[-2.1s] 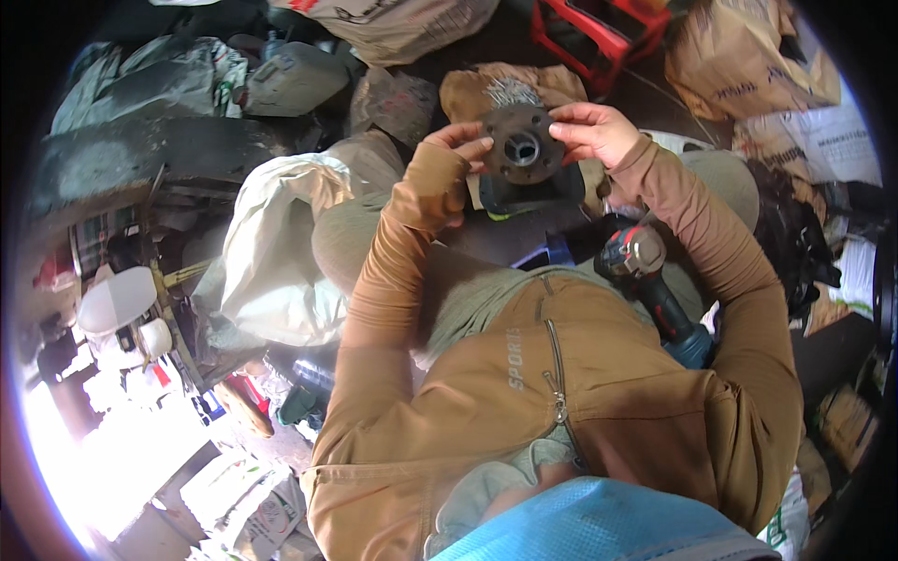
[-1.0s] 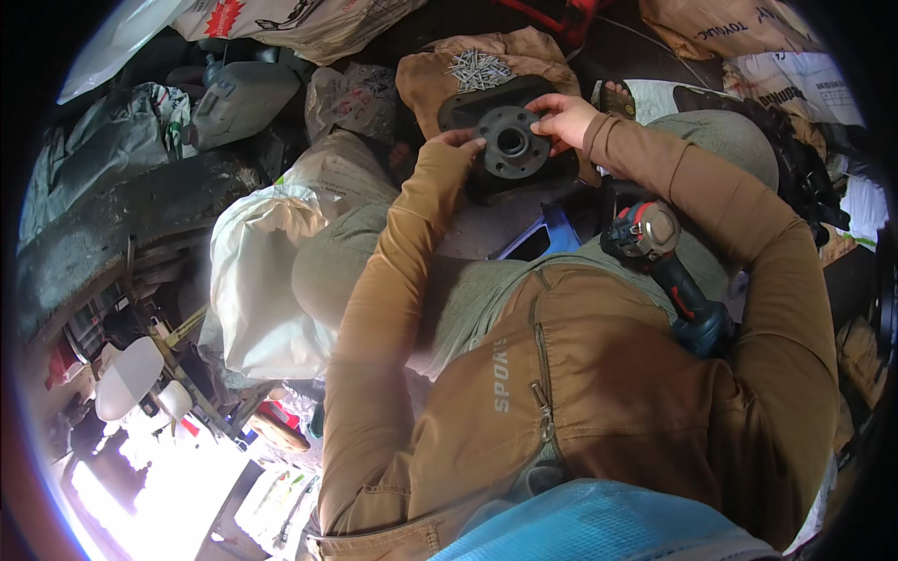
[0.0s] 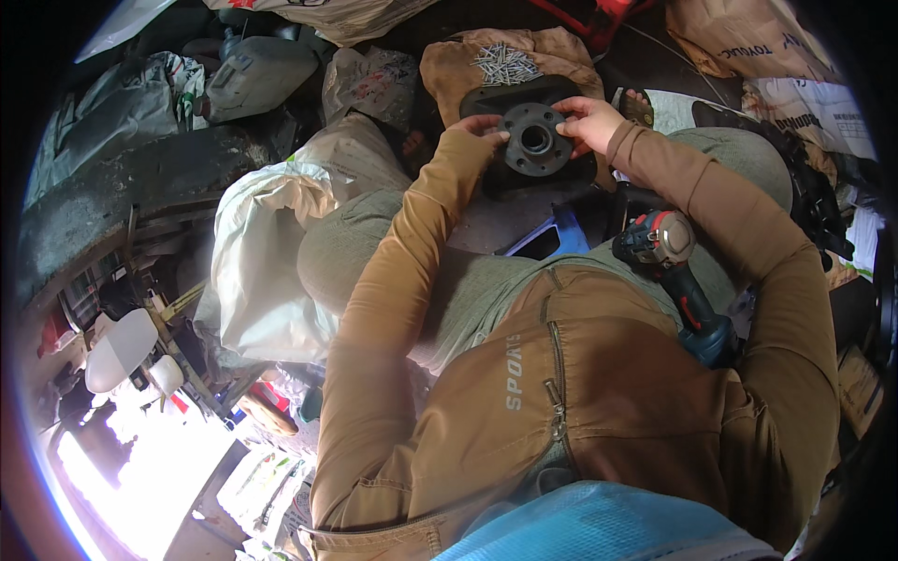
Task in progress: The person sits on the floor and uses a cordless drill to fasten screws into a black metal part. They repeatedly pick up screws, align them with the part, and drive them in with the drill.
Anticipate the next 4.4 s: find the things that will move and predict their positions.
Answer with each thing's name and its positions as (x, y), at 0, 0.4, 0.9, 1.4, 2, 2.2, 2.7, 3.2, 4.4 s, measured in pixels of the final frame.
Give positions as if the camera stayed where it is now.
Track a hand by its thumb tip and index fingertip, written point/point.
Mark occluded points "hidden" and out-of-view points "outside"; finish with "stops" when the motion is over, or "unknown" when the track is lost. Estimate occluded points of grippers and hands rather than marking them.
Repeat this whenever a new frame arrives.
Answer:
round black flange with holes: (535, 139) (536, 140) (540, 165) (533, 140) stops
blue and red cordless drill: (676, 278) (676, 278) (676, 278) (676, 278) (676, 278) (676, 278) (669, 271) (786, 334) (759, 275)
small silver screw: hidden hidden hidden hidden hidden hidden hidden (539, 38) (583, 134)
left hand: (508, 134)/(502, 121) (507, 138)/(501, 127) (511, 156)/(507, 148) (503, 128)/(498, 126) (497, 117)/(490, 117) (475, 82)/(467, 74) (497, 66)/(497, 55) (532, 47)/(538, 38) (566, 135)/(571, 108)
right hand: (557, 127)/(548, 110) (556, 126)/(547, 111) (562, 149)/(556, 143) (550, 123)/(550, 118) (552, 116)/(555, 109) (603, 75)/(598, 63) (674, 307)/(686, 263) (757, 378)/(756, 301) (738, 304)/(735, 263)

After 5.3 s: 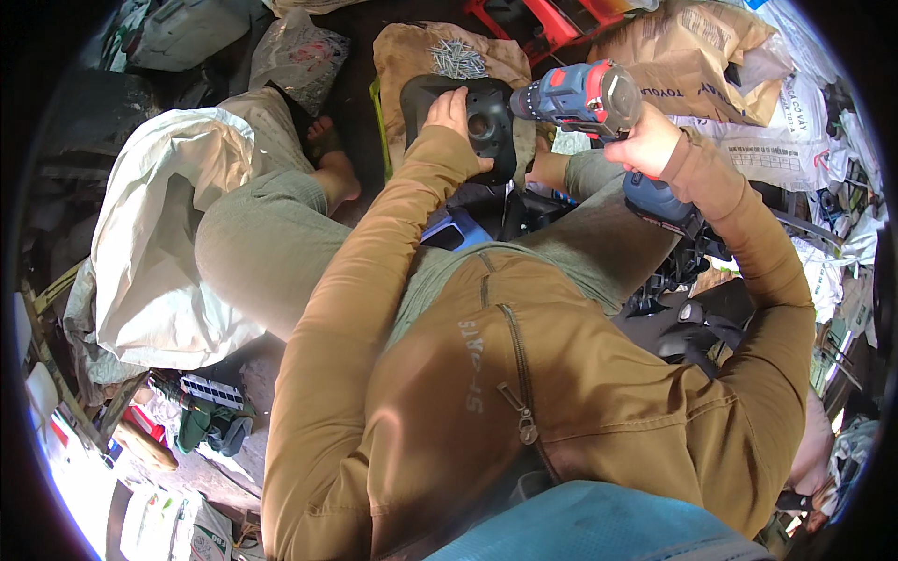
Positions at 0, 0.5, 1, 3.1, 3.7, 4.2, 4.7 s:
blue and red cordless drill: (610, 123) (596, 118) (597, 102) (632, 151) (644, 74) (634, 85) (626, 93)
left hand: (490, 160)/(460, 86) (489, 159)/(463, 86) (490, 159)/(467, 88) (471, 23)/(466, 10) (541, 64)/(530, 47) (534, 84)/(529, 70) (546, 93)/(545, 83)
right hand: (606, 151)/(594, 120) (602, 135)/(588, 115) (602, 125)/(576, 103) (652, 211)/(650, 208) (667, 176)/(665, 187) (651, 193)/(650, 211) (631, 195)/(629, 211)

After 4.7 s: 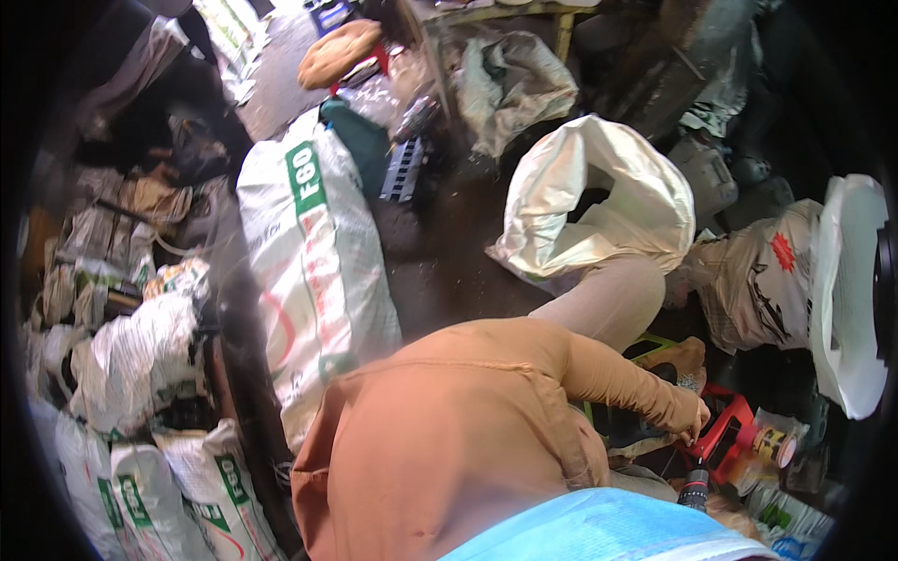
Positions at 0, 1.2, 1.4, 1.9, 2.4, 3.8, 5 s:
blue and red cordless drill: (695, 492) (695, 499) (694, 499) (695, 492) (687, 475) (683, 495) (698, 455)
left hand: (683, 449)/(688, 446) (690, 449)/(697, 450) (690, 450)/(696, 450) (692, 450)/(700, 448) (681, 442)/(685, 440) (617, 415)/(663, 390) (625, 420)/(660, 406)
right hand: (627, 526)/(610, 532) (632, 533)/(622, 537) (625, 535)/(616, 538) (636, 524)/(625, 528) (616, 523)/(605, 530) (660, 505)/(670, 483) (686, 472)/(689, 454)

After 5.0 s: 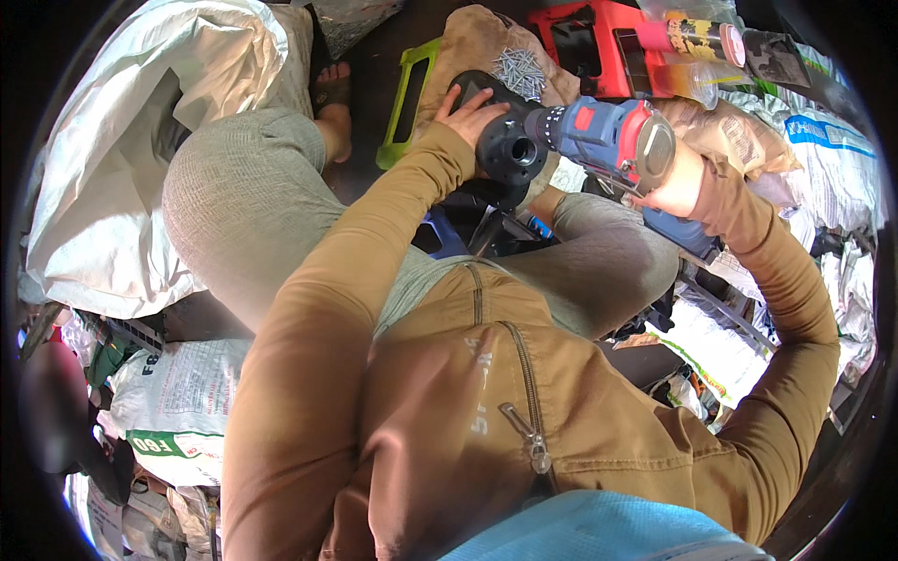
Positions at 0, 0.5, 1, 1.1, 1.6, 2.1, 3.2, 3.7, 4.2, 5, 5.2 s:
blue and red cordless drill: (624, 157) (617, 160) (612, 165) (637, 190) (657, 322) (678, 324) (663, 277) (624, 223) (609, 207) (594, 203) (589, 205)
small silver screw: hidden hidden hidden hidden hidden (577, 118) (554, 174) (506, 166) hidden hidden hidden
left hand: (492, 167)/(511, 115) (494, 165)/(510, 112) (488, 166)/(506, 107) (487, 164)/(506, 103) (495, 57)/(503, 47) (564, 123)/(574, 110) (457, 150)/(486, 73) (487, 163)/(508, 101) (494, 163)/(513, 109) stops
right hand: (628, 192)/(610, 165) (617, 186)/(598, 163) (609, 210)/(600, 178) (628, 238)/(625, 182) (622, 359)/(632, 314) (645, 353)/(655, 299) (638, 317)/(639, 284) (615, 261)/(597, 220) (609, 248)/(595, 211) (598, 231)/(574, 204) (590, 255)/(574, 231)

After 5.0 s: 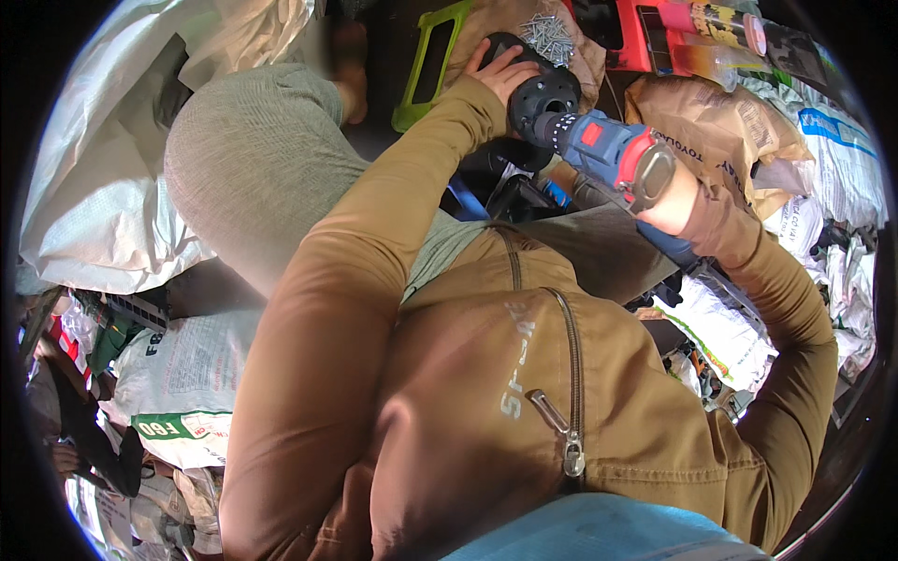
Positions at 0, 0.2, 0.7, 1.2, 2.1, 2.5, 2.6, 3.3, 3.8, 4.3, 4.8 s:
blue and red cordless drill: (624, 171) (615, 166) (652, 277) (645, 278) (679, 271) (677, 261) (675, 262) (675, 260) (657, 213) (648, 197) (641, 198)
small silver screw: hidden hidden hidden hidden hidden (625, 108) (627, 114) (623, 124) (574, 151) (564, 138) hidden
left hand: (519, 130)/(539, 76) (517, 128)/(537, 73) (519, 35)/(512, 22) (512, 26)/(511, 16) (547, 5)/outside (619, 103)/(623, 87) (621, 112)/(623, 95) (621, 108)/(618, 107) (497, 134)/(525, 57) (516, 130)/(535, 71) (517, 131)/(539, 74)
right hand: (628, 199)/(605, 170) (620, 222)/(603, 197) (632, 328)/(636, 300) (624, 328)/(632, 301) (653, 319)/(668, 292) (650, 314)/(658, 290) (648, 315)/(658, 294) (649, 311)/(654, 283) (654, 261)/(650, 236) (651, 229)/(643, 207) (638, 216)/(628, 195)

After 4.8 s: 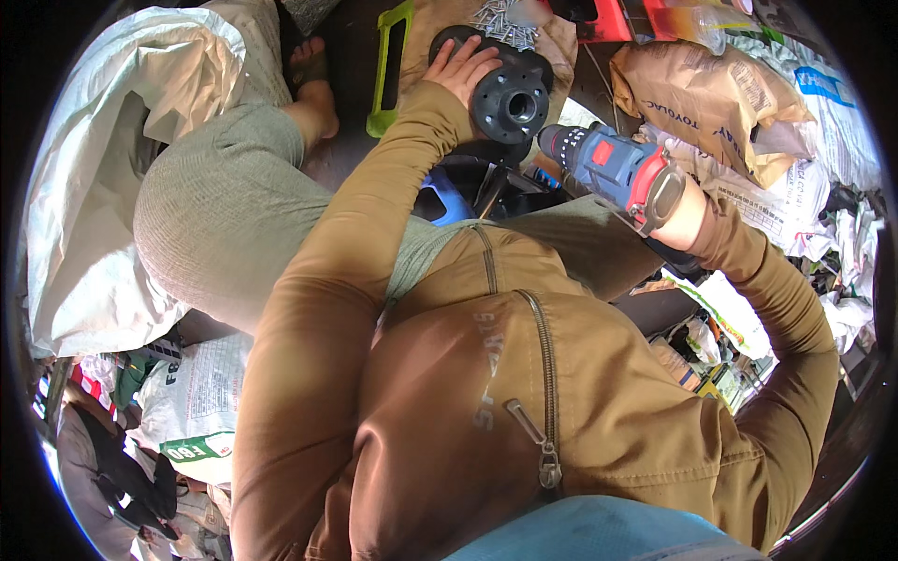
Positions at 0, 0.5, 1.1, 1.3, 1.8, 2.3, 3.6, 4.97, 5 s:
round black flange with holes: (512, 105) (512, 105) (506, 99) (516, 120) (694, 366) (610, 224) hidden hidden hidden
black horn-shaped housing: (492, 98) (492, 98) (489, 109) (489, 119) (725, 311) (637, 225) hidden hidden hidden
blue and red cordless drill: (629, 182) (619, 177) (596, 270) (549, 259) (511, 254) (511, 254) hidden hidden hidden
left hand: (490, 124)/(504, 62) (490, 121)/(503, 60) (480, 109)/(487, 54) (474, 115)/(489, 62) (646, 277)/(714, 256) (437, 94)/(475, 27) (536, 5)/outside unknown
right hand: (623, 206)/(610, 185) (613, 204)/(601, 185) (598, 339)/(589, 300) (550, 317)/(550, 284) (674, 283)/(678, 236) (627, 257)/(618, 238) unknown

